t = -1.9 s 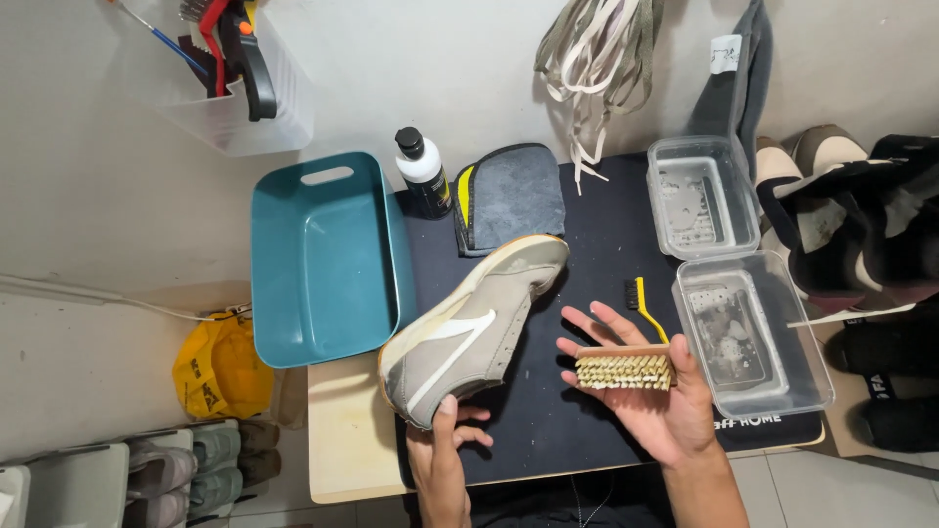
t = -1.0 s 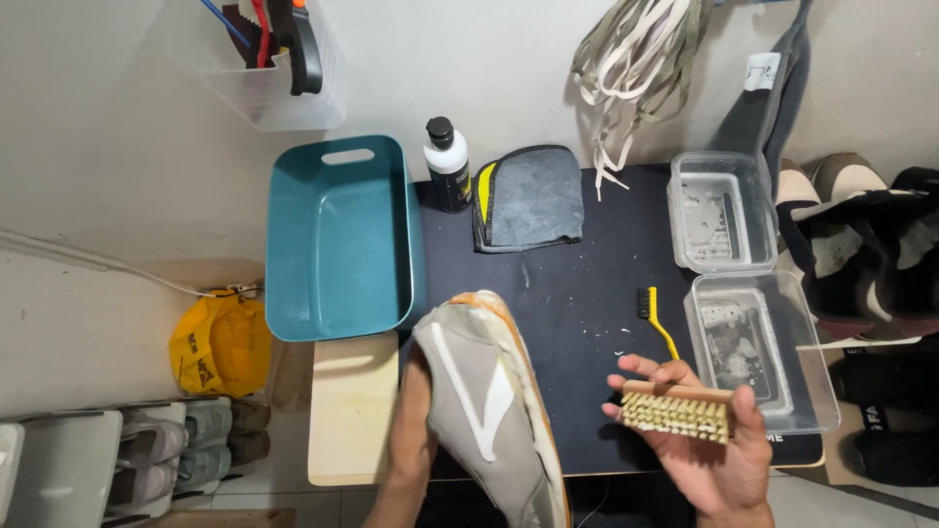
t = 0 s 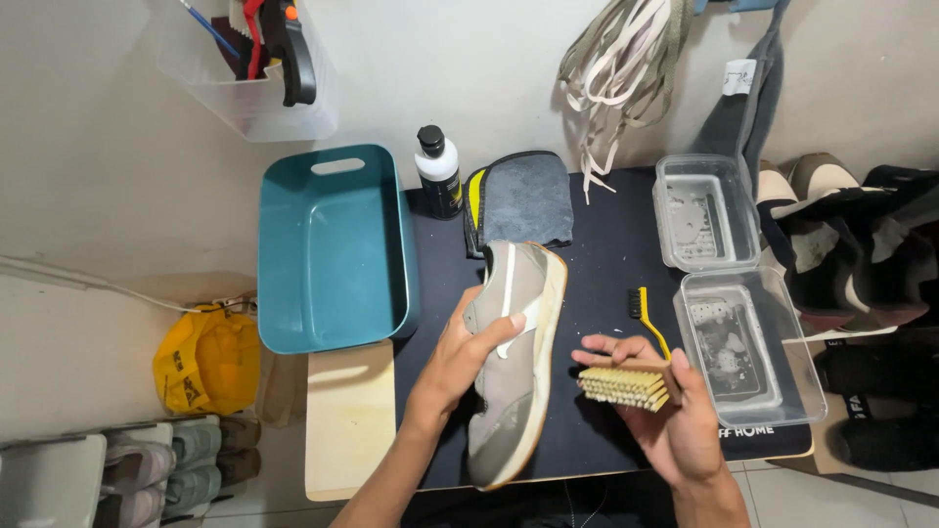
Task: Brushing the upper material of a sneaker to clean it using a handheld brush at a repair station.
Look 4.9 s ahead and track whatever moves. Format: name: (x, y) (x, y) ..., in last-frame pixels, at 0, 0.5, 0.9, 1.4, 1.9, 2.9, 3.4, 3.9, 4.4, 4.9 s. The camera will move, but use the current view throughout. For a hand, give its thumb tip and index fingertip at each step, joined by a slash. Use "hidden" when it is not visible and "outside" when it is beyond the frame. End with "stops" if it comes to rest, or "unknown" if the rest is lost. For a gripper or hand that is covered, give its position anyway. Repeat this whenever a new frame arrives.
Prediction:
gray sneaker with white stripe: (516, 359) (497, 345) (499, 346) (501, 346) (501, 347) (506, 359) stops
wooden scrub brush: (628, 384) (638, 294) (830, 308) (749, 329) (741, 335) (761, 305) (575, 298) (538, 374) (569, 307) (592, 270)
left hand: (517, 317)/(507, 293) (491, 293)/(502, 282) (490, 292)/(507, 283) (493, 291)/(508, 286) (498, 286)/(512, 291) (506, 311)/(514, 298) (508, 308)/(519, 299) (511, 306)/(513, 299) (508, 313)/(519, 298) (505, 305)/(525, 310)
right hand: (675, 348)/(616, 366) (721, 265)/(636, 277) (839, 314)/(788, 288) (732, 332)/(759, 330) (723, 338)/(757, 334) (763, 328)/(783, 286) (602, 317)/(575, 277) (507, 427)/(494, 395) (533, 339)/(524, 325) (565, 297)/(554, 282)

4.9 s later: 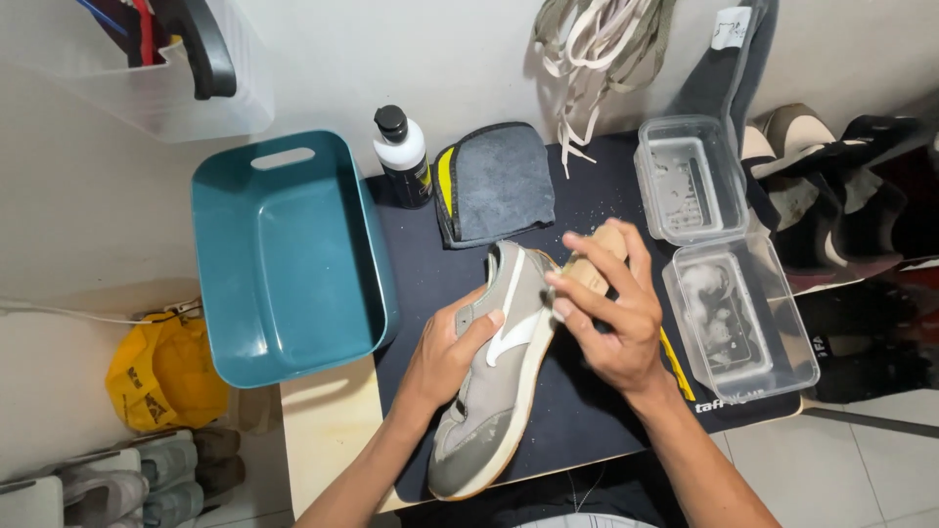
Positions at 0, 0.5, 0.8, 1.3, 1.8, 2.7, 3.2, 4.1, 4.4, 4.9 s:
gray sneaker with white stripe: (496, 367) (501, 374) (500, 370) (497, 367) (499, 368) (495, 376) (501, 386) stops
wooden scrub brush: (590, 264) (593, 270) (541, 404) (554, 343) (584, 294) (572, 306) (563, 340) (537, 382) (585, 305) (563, 347)
left hand: (496, 309)/(516, 308) (504, 320)/(523, 299) (497, 312)/(521, 301) (497, 309)/(520, 296) (500, 309)/(522, 322) (494, 314)/(521, 311) (499, 328)/(500, 299) (488, 314)/(476, 347) (501, 327)/(517, 297) (494, 321)/(523, 311)
right hand: (562, 296)/(549, 280) (560, 296)/(548, 285) (527, 466)/(498, 456) (526, 396)/(504, 379) (558, 325)/(534, 318) (551, 345)/(527, 337) (548, 382)/(520, 370) (522, 440)/(492, 431) (557, 339)/(537, 331) (537, 389)/(515, 385)

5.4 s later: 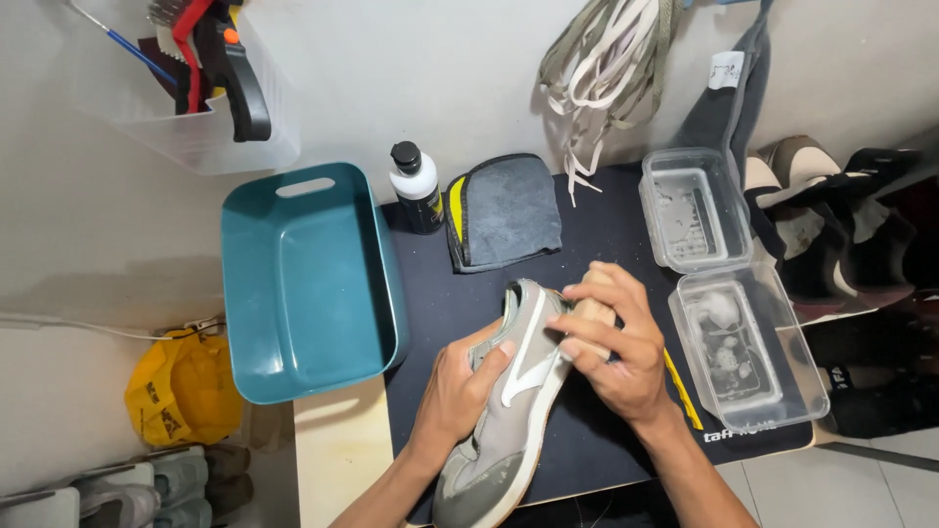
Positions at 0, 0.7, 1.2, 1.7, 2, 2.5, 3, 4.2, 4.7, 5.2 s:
wooden scrub brush: (588, 312) (591, 309) (557, 397) (545, 445) (586, 324) (543, 470) (567, 363) (557, 372) (530, 459) (528, 428)
left hand: (508, 340)/(527, 319) (504, 335)/(522, 312) (503, 335)/(518, 309) (494, 337)/(521, 332) (507, 343)/(518, 317) (498, 335)/(524, 342) (500, 338)/(516, 357) (495, 339)/(516, 344) (486, 336)/(481, 366) (482, 333)/(498, 350)
right hand: (566, 341)/(552, 323) (554, 324)/(559, 323) (516, 449)/(521, 435) (517, 510)/(506, 495) (543, 356)/(538, 347) (516, 516)/(511, 490) (531, 407)/(524, 393) (517, 407)/(514, 399) outside/(486, 519) (493, 496)/(486, 481)

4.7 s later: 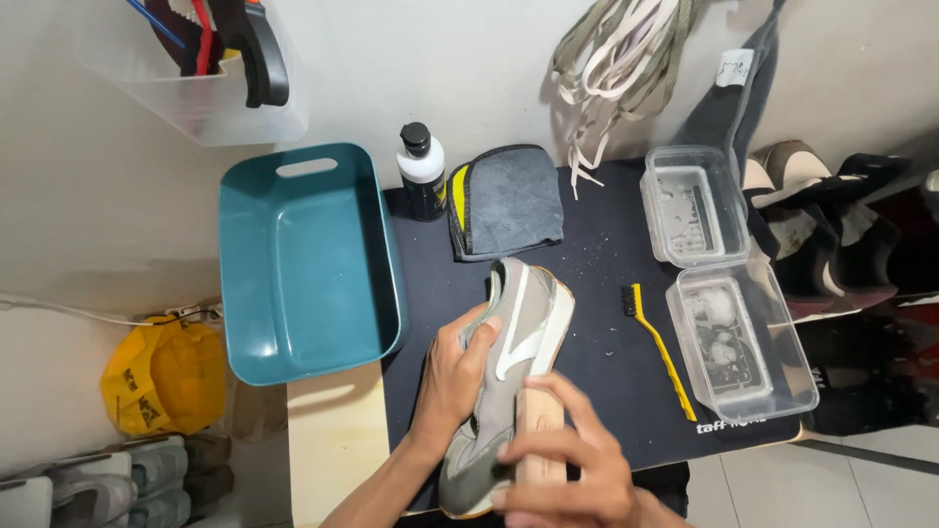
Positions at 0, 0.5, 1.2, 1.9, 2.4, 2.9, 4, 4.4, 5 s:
wooden scrub brush: (540, 440) (538, 409) (583, 314) (547, 402) (537, 427) (587, 292) (541, 441) (583, 317) (600, 297)
left hand: (491, 321)/(486, 350) (488, 317)/(502, 335) (526, 350)/(519, 312) (503, 323)/(510, 303) (495, 322)/(507, 336) (496, 331)/(510, 316) (491, 319)/(478, 345) (499, 322)/(507, 341) (508, 336)/(525, 320)
right hand: (513, 514)/(495, 499) (503, 476)/(495, 462) (576, 344)/(548, 303) (531, 462)/(518, 431) (524, 497)/(510, 481) (557, 316)/(553, 309) (531, 487)/(556, 527) (555, 359)/(547, 348) (574, 324)/(591, 316)

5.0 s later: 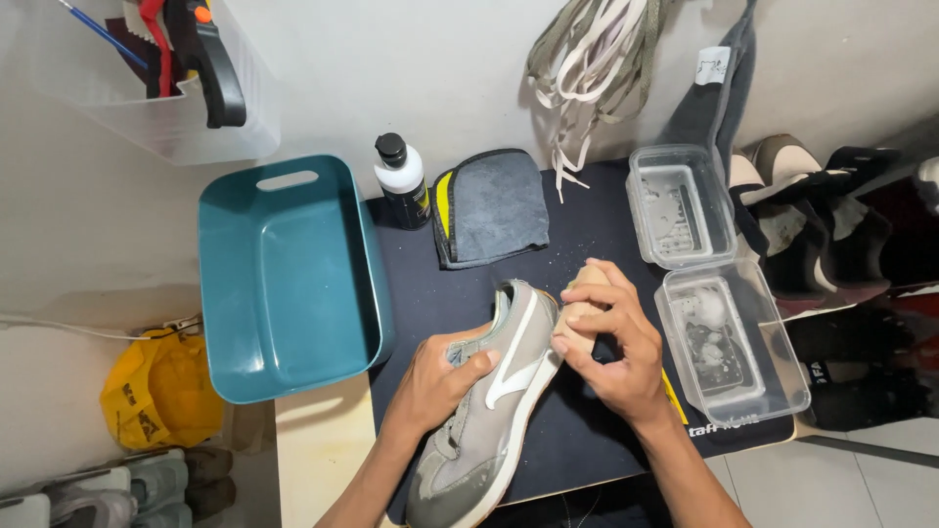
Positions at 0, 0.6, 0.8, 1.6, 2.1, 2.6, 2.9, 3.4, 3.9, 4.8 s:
gray sneaker with white stripe: (491, 403) (484, 406) (489, 407) (485, 404) (488, 408) (484, 391) (499, 376) (498, 345) (502, 328) (492, 319)
wooden scrub brush: (582, 308) (552, 387) (584, 319) (585, 333) (587, 339) (512, 479) (615, 400) (652, 326) (602, 336) (547, 351)
left hand: (493, 349)/(512, 331) (490, 352)/(513, 335) (491, 355)/(513, 335) (487, 349)/(502, 361) (487, 353)/(513, 336) (472, 335)/(471, 352) (486, 319)/(504, 308) (479, 294)/(500, 279) (476, 287)/(476, 263) (486, 323)/(453, 252)
right hand: (558, 336)/(574, 327) (515, 431)/(543, 419) (562, 342)/(582, 331) (546, 363)/(571, 364) (547, 370)/(567, 369) outside (687, 375)/(610, 367) (674, 326)/(648, 282) (613, 349)/(608, 278) (547, 407)/(574, 321)

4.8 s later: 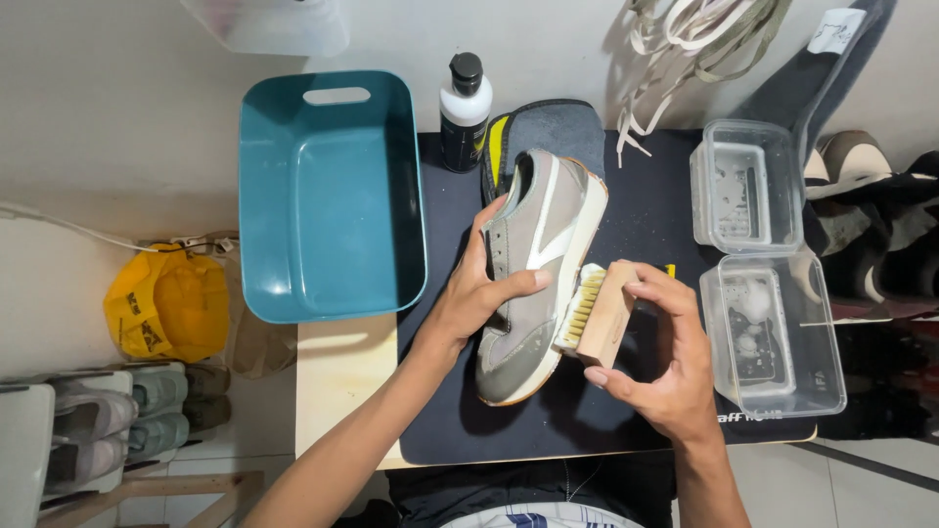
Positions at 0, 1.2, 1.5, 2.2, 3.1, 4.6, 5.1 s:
gray sneaker with white stripe: (543, 273) (531, 276) (537, 277) (527, 262) stops
wooden scrub brush: (599, 314) (591, 338) (598, 311) (598, 307) (565, 344) (544, 389) (627, 278)
left hand: (543, 275)/(506, 198) (526, 279)/(501, 192) (565, 329)/(486, 196) (527, 303)/(490, 188) (514, 304)/(492, 189) (514, 302)/(499, 191) (513, 298)/(502, 190)
right hand: (591, 370)/(634, 286) (559, 368)/(581, 323) (578, 346)/(602, 285) (572, 341)/(594, 294) (535, 380)/(548, 337) (509, 435)/(527, 383) (604, 307)/(627, 266)

